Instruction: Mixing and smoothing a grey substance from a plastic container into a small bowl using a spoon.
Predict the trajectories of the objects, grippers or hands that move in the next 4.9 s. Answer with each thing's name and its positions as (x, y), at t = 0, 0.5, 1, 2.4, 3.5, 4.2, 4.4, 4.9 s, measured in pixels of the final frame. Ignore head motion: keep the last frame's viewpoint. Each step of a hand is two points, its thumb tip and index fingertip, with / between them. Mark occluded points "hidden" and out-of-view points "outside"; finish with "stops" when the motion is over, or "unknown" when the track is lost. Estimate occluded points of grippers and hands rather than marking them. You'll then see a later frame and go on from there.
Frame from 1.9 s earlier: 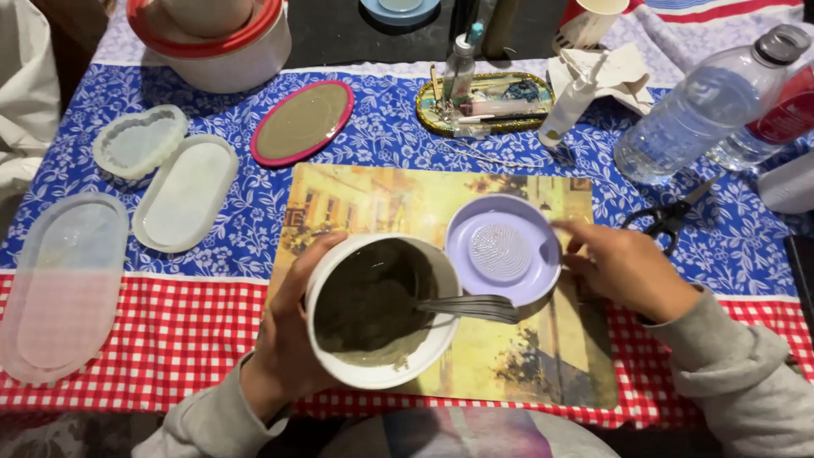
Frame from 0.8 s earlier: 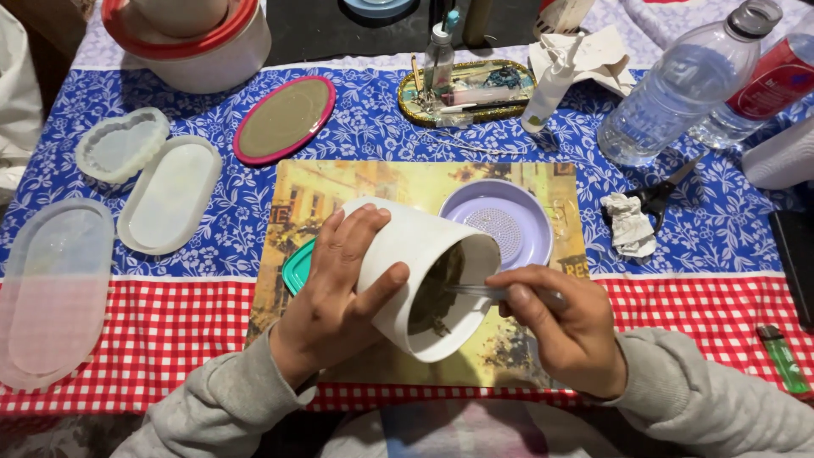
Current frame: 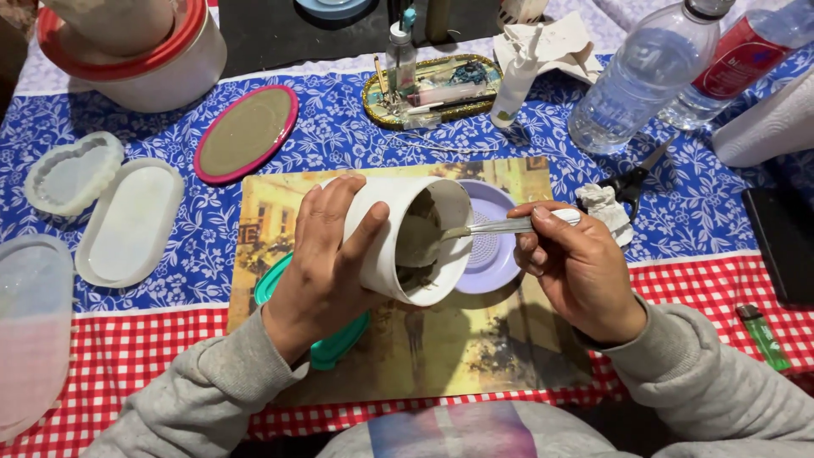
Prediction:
white plastic container: (404, 238) (402, 234) (363, 189) (422, 233) (392, 189) stops
metal spoon: (490, 228) (495, 223) (544, 230) (471, 219) (522, 209) (537, 239) (540, 239) (536, 250)
left hand: (415, 293)/(379, 207) (419, 302)/(377, 202) (372, 255)/(337, 159) (404, 252)/(416, 213) (408, 252)/(398, 163) (399, 241)/(368, 158) stops
right hand: (544, 213)/(519, 213) (550, 208)/(525, 209) (606, 232)/(586, 227) (518, 236)/(493, 223) (585, 203)/(561, 203) (587, 251)/(575, 243) (592, 250)/(578, 243) (581, 259)/(570, 251)

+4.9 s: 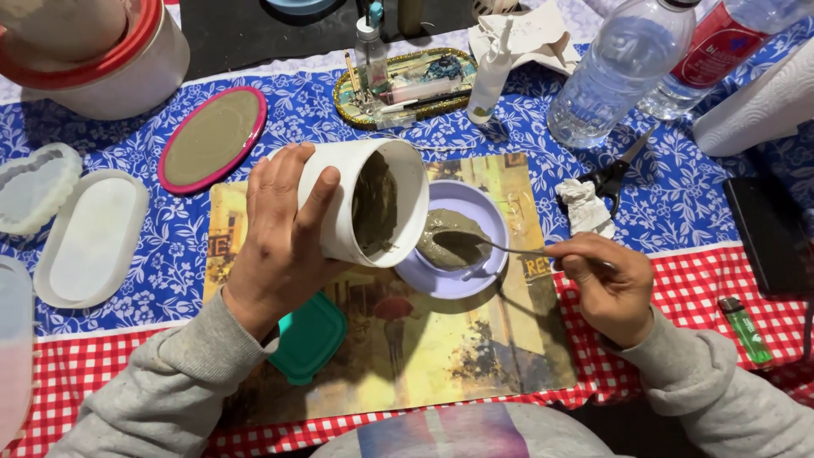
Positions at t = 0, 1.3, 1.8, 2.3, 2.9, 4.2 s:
metal spoon: (519, 251) (509, 254) (516, 232) (513, 236) (510, 236) (501, 248)
right hand: (564, 258)/(553, 251) (556, 263)/(540, 255) (560, 243)/(548, 233) (555, 249)/(543, 241) (547, 249)/(535, 240) (535, 259)/(524, 249)

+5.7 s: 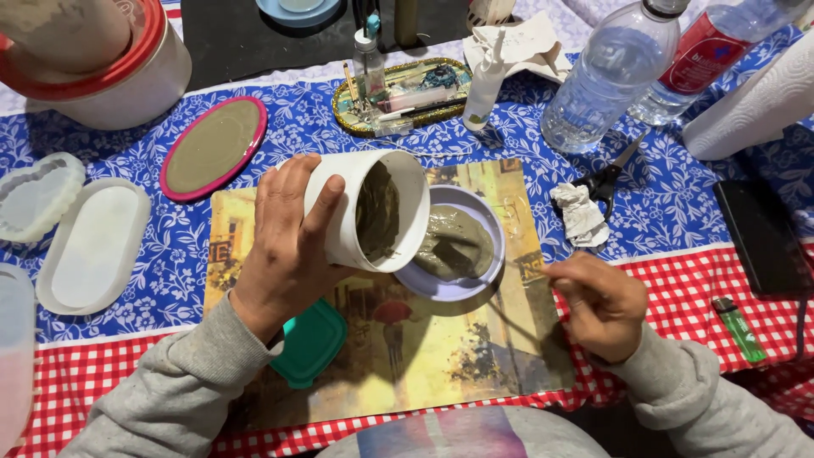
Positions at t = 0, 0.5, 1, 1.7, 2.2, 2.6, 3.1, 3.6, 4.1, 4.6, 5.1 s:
white plastic container: (362, 210) (367, 213) (374, 219) (385, 238) (385, 235) (390, 228) (342, 209) (327, 198) (300, 181) (307, 195) (310, 205)
metal spoon: (515, 263) (534, 236) (510, 227) (433, 254) (444, 248) (459, 259) (500, 235) (507, 262) (518, 253) (513, 250) (516, 239)
left hand: (378, 262)/(335, 181) (377, 260)/(343, 184) (368, 237)/(367, 195) (369, 253)/(378, 244) (379, 257)/(399, 251) (396, 257)/(414, 250) (338, 227)/(352, 206) (348, 233)/(294, 190) (349, 245)/(215, 136) (348, 252)/(239, 146) (349, 262)/(247, 155)
right hand: (559, 280)/(549, 270) (583, 243)/(569, 237) (584, 212)/(563, 213) (453, 254)/(443, 243) (466, 261)/(458, 245) (477, 251)/(457, 247) (568, 237)/(545, 236) (548, 278)/(538, 268) (568, 268)/(558, 259) (558, 256)/(549, 251) (558, 251)/(550, 243)

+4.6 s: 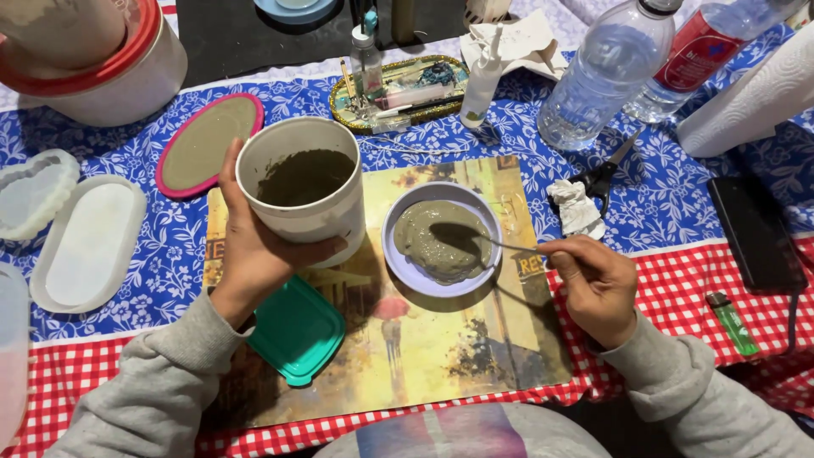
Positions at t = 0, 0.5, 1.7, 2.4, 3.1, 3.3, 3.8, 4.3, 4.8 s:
white plastic container: (303, 190) (306, 199) (319, 201) stops
metal spoon: (509, 246) (512, 235) (510, 242) (497, 257) stops
left hand: (343, 247)/(234, 139) (345, 257)/(242, 149) (355, 263)/(252, 148) stops
right hand: (554, 252)/(545, 247) (554, 246)/(546, 239) (547, 253)/(541, 245) (542, 268)/(531, 259) (551, 271)/(542, 261) (549, 270)/(540, 260) (550, 279)/(538, 271) stops

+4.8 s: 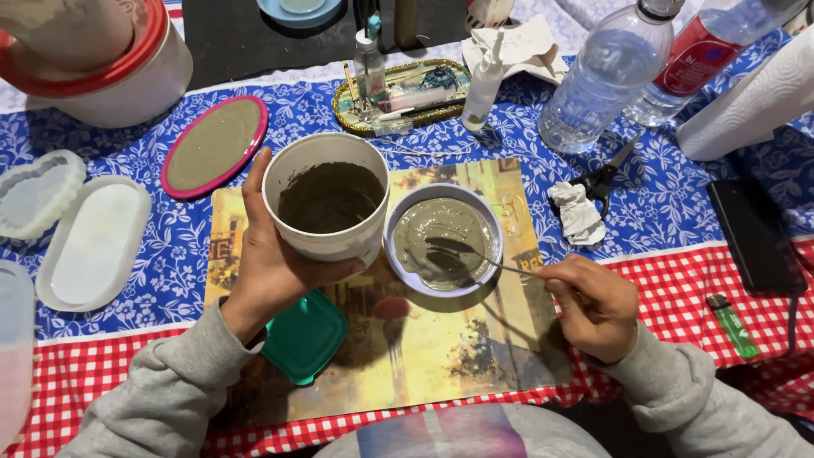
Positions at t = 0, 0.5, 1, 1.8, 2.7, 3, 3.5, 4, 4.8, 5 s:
white plastic container: (326, 200) (326, 200) (328, 200) (392, 259) (392, 261) (387, 252) (372, 234) (347, 210) (394, 245) (398, 249)
metal spoon: (502, 265) (513, 249) (509, 243) (413, 229) (400, 278) (398, 257) (409, 216) (389, 200) (419, 243) (415, 242)
left hand: (363, 265)/(261, 148) (363, 265)/(259, 147) (362, 264)/(259, 151) (387, 287)/(336, 203) (394, 269)/(335, 229) (391, 254)/(314, 215) (396, 249)/(315, 211) (372, 223)/(271, 199) (383, 263)/(352, 194) (392, 270)/(360, 198)
right hand: (554, 282)/(540, 272) (554, 260)/(545, 250) (546, 254)/(538, 245) (460, 259)/(439, 236) (431, 289)/(426, 270) (434, 282)/(423, 260) (434, 215)/(422, 197) (412, 202)/(391, 184) (471, 302)/(437, 259) (473, 290)/(432, 253)

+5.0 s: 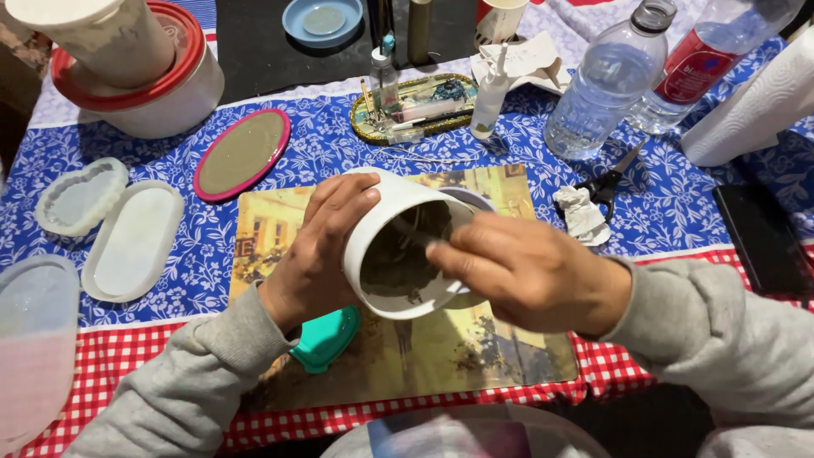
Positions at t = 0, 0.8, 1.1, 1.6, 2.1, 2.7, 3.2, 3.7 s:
white plastic container: (406, 244) (406, 239) (406, 239) (393, 222) (351, 212) (284, 222) (195, 254) (199, 284)
metal spoon: (420, 237) (438, 227) (447, 256) (452, 259) (488, 230) (499, 256) (516, 247) (514, 237)
left hand: (400, 266)/(372, 196) (395, 258)/(381, 202) (388, 250)/(395, 214) (380, 234)/(391, 211) (374, 239)/(339, 190) (324, 256)/(235, 197) (337, 310)/(224, 245) (329, 300)/(283, 272)
right hand: (473, 282)/(434, 245) (492, 265)/(455, 235) (463, 271)/(458, 256) (469, 250)/(453, 249) (541, 231)/(520, 230) (543, 267)/(530, 259) (568, 237)/(552, 240) (547, 214)/(533, 222)

